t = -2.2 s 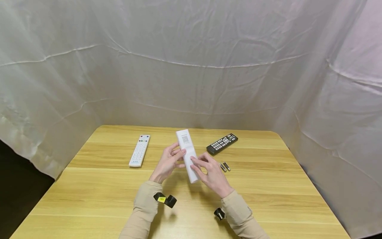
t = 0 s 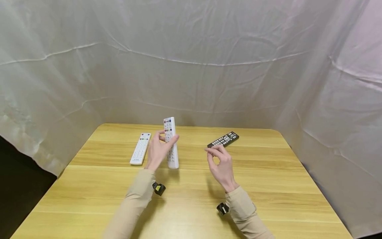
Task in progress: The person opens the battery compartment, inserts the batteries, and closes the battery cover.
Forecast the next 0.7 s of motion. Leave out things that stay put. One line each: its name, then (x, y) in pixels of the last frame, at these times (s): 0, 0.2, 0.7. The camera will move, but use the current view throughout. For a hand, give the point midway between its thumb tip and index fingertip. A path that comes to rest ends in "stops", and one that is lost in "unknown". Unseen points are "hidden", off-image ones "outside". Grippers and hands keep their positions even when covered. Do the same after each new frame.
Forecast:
white remote control: (171, 143) (167, 142) (162, 147)
left hand: (173, 134) (170, 133) (166, 143)

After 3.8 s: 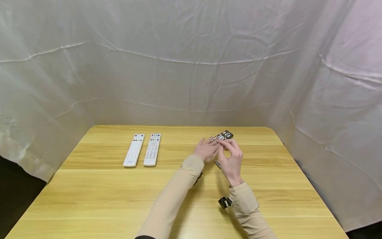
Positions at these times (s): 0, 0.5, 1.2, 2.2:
black remote control: (217, 139) (217, 140) (204, 145) (187, 153)
left hand: (222, 146) (220, 147) (209, 149) (194, 150)

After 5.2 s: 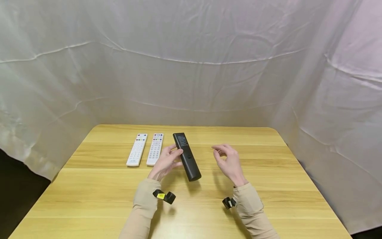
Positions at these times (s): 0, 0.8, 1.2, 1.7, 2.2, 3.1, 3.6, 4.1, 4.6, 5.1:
black battery cover: (192, 167) (194, 168) (195, 169) (195, 168) (195, 168) (196, 169) (196, 168) (197, 167) (197, 167) (203, 164)
left hand: (183, 147) (186, 146) (188, 146) (188, 146) (189, 147) (193, 148) (192, 148) (191, 147) stops
right hand: (214, 150) (197, 161) (195, 164) (194, 164) (195, 164) (196, 166) (196, 166) (197, 166) (197, 164) (203, 160)

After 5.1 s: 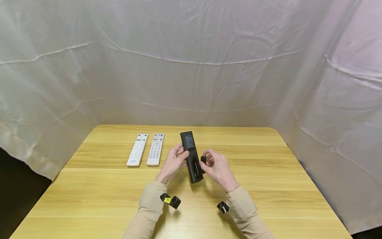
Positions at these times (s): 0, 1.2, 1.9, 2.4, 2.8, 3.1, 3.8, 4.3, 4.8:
black battery cover: (203, 164) (226, 158) (236, 160) (239, 164) (239, 167) (240, 170) (240, 171) (240, 174) hidden
right hand: (203, 160) (225, 153) (236, 154) (239, 159) (238, 162) (239, 164) (240, 166) (236, 161) (223, 163)

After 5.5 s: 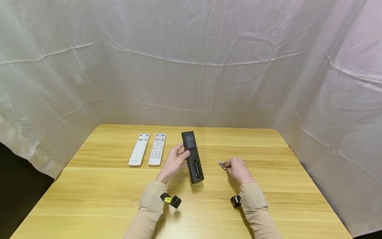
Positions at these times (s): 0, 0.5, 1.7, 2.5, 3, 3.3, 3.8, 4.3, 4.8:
small battery: (226, 164) (226, 165) (227, 158) (222, 149) (212, 153) (205, 157) (198, 160) stops
right hand: (227, 169) (229, 168) (227, 157) (221, 150) (215, 154) (209, 158) (202, 163) (199, 165) (198, 169)

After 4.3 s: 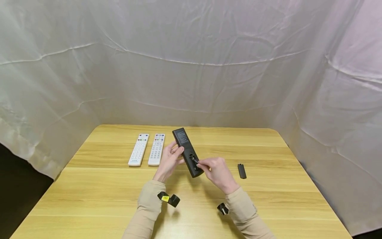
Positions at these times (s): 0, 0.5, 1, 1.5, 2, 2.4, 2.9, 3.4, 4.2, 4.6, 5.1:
right hand: (199, 165) (198, 168) (198, 169) (199, 170) (200, 169) (200, 170) (200, 170) (202, 163) (219, 155) (221, 158) (221, 162)

